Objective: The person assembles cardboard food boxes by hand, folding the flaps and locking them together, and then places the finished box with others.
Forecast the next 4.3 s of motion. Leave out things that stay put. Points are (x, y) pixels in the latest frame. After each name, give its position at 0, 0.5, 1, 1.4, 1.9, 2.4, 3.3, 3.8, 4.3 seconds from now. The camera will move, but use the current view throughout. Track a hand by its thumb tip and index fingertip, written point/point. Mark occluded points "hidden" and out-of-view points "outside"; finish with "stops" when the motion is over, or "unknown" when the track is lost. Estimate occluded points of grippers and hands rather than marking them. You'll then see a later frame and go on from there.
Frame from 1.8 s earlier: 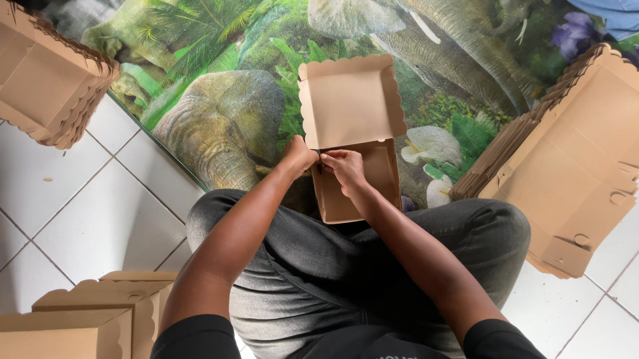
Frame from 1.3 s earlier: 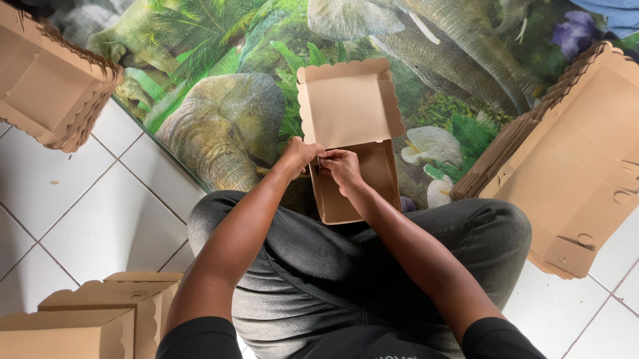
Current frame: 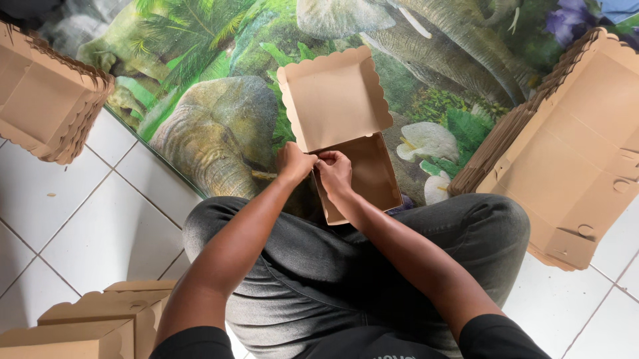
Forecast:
brown cardboard food box with scalloped lid: (343, 140) (343, 138) (343, 139) (349, 141) (347, 138) (353, 159) (350, 147) stops
left hand: (312, 162)/(303, 156) (312, 163)/(306, 162) (316, 160)/(311, 165) (323, 164)/(306, 163) (351, 127)/(346, 121) (416, 114)/(402, 104) (380, 98)/(384, 97) (392, 103)/(390, 102) (377, 97)/(378, 99)
right hand: (316, 162)/(319, 156) (317, 162)/(315, 157) (352, 135)/(351, 135) (387, 91)/(407, 87) (392, 80)/(392, 58) (402, 112)/(399, 110) (397, 100)/(395, 98) (389, 96)/(389, 95) (389, 95)/(388, 95)

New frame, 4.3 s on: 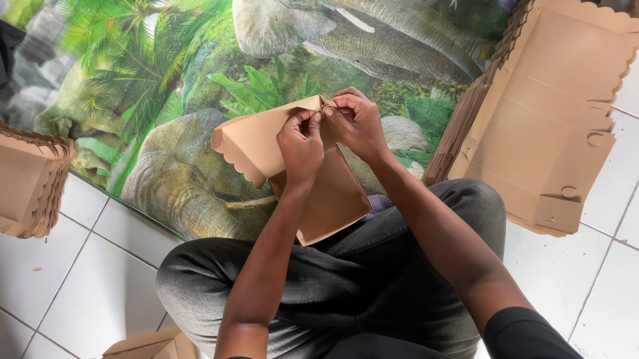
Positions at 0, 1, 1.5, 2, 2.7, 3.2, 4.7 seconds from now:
brown cardboard food box with scalloped lid: (296, 168) (294, 171) (295, 171) (296, 170) (291, 170) (290, 173) (319, 151)
left hand: (314, 113)/(317, 114) (316, 118)/(317, 118) (319, 119)/(317, 121) (327, 120)/(322, 121) (320, 121)/(322, 123) (316, 123)/(318, 126) (243, 163)/(221, 126)
right hand: (326, 108)/(326, 108) (325, 115)/(321, 113) (323, 122)/(328, 110) (331, 119)/(330, 123) (324, 121)/(328, 110) (328, 122)/(322, 120) (362, 86)/(363, 76)

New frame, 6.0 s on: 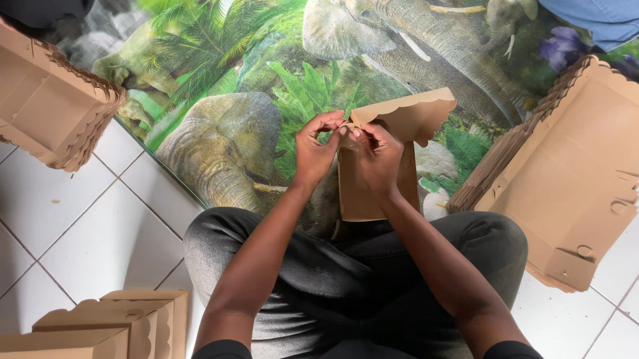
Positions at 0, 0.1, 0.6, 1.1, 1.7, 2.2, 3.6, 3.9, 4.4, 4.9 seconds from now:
brown cardboard food box with scalloped lid: (389, 152) (388, 152) (387, 154) (385, 153) (385, 153) (386, 152) (387, 150) (385, 152) (376, 159) (362, 152)
left hand: (346, 128)/(343, 112) (348, 130)/(344, 113) (344, 127)/(342, 117) (341, 127)/(340, 118) (342, 129)/(343, 123) (344, 135)/(348, 124) (351, 131)/(344, 124) (347, 131)/(344, 127) (321, 126)/(324, 138) (323, 132)/(308, 104)
right hand: (358, 129)/(358, 128) (358, 129)/(358, 128) (351, 132)/(353, 130) (347, 134)/(348, 131) (348, 136)/(348, 129) (352, 136)/(353, 132) (363, 132)/(356, 132) (409, 124)/(401, 128) (424, 124)/(427, 104) (410, 131)/(413, 115)

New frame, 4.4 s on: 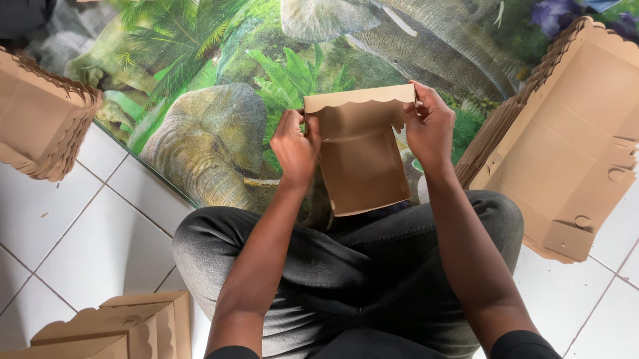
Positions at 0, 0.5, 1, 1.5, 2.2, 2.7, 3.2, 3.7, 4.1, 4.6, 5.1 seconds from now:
brown cardboard food box with scalloped lid: (361, 147) (348, 142) (346, 137) (354, 137) (354, 143) (350, 139) (350, 138) (351, 130) (347, 130) (352, 138) (339, 134)
left hand: (302, 116)/(306, 129) (305, 122)/(287, 93) (305, 108)/(309, 105) (313, 109)/(311, 105) (317, 142)/(309, 159) (326, 159)/(311, 161) (323, 161)/(304, 154) (337, 131)/(310, 113) (315, 122)/(311, 121) (325, 126)/(317, 124) (298, 128)/(294, 125)
right hand: (409, 106)/(411, 84) (396, 114)/(397, 96) (380, 114)/(380, 98) (387, 104)/(385, 94) (405, 134)/(397, 148) (386, 153)/(395, 154) (382, 153)/(397, 136) (372, 131)/(393, 110) (382, 123)/(383, 111) (389, 125)/(385, 115) (389, 123)/(391, 116)

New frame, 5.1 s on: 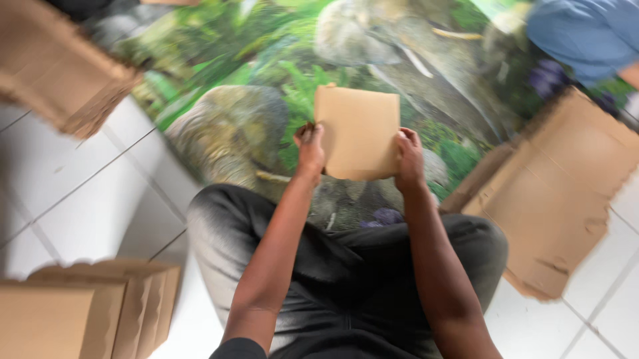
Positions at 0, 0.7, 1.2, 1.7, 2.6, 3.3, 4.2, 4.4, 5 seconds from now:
brown cardboard food box with scalloped lid: (357, 133) outside outside outside stops
unfolded brown cardboard box blank: (554, 191) (554, 191) (554, 191) (554, 191) (554, 191) (546, 183) (550, 152) (509, 151) (415, 89)
left hand: (320, 125)/(315, 124) outside outside (165, 351)/(175, 339) (347, 203)/(346, 182) (503, 199)/(515, 188) (458, 118)/(465, 133) (466, 145)/(455, 144) (351, 126)/(350, 111)
right hand: (400, 135)/(402, 131) (64, 284)/(24, 270) (23, 340)/(0, 321) (285, 231)/(274, 208) (513, 167)/(521, 194) (507, 189)/(504, 190) (486, 138)/(486, 143) (457, 132)/(464, 135) (540, 243)/(565, 259)

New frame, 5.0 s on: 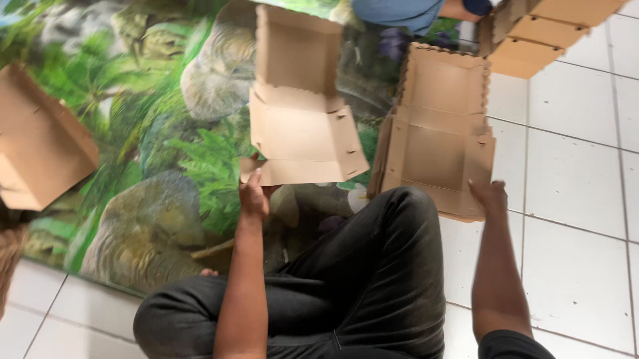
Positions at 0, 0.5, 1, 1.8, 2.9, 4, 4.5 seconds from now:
unfolded brown cardboard box blank: (302, 108) (254, 134) (248, 143) (225, 137) (233, 150) stops
left hand: (260, 168)/(254, 154) (240, 197)/(241, 203) (227, 210)/(218, 214) (206, 214)/(193, 205) (270, 215)/(282, 205) (210, 199)/(218, 209) (235, 212)/(229, 215)
right hand: (467, 181)/(493, 183) (458, 189)/(469, 192) (338, 115)/(349, 102) (296, 171)/(289, 151) (275, 189)/(278, 178) (280, 207)/(278, 200) (279, 204)/(278, 199)

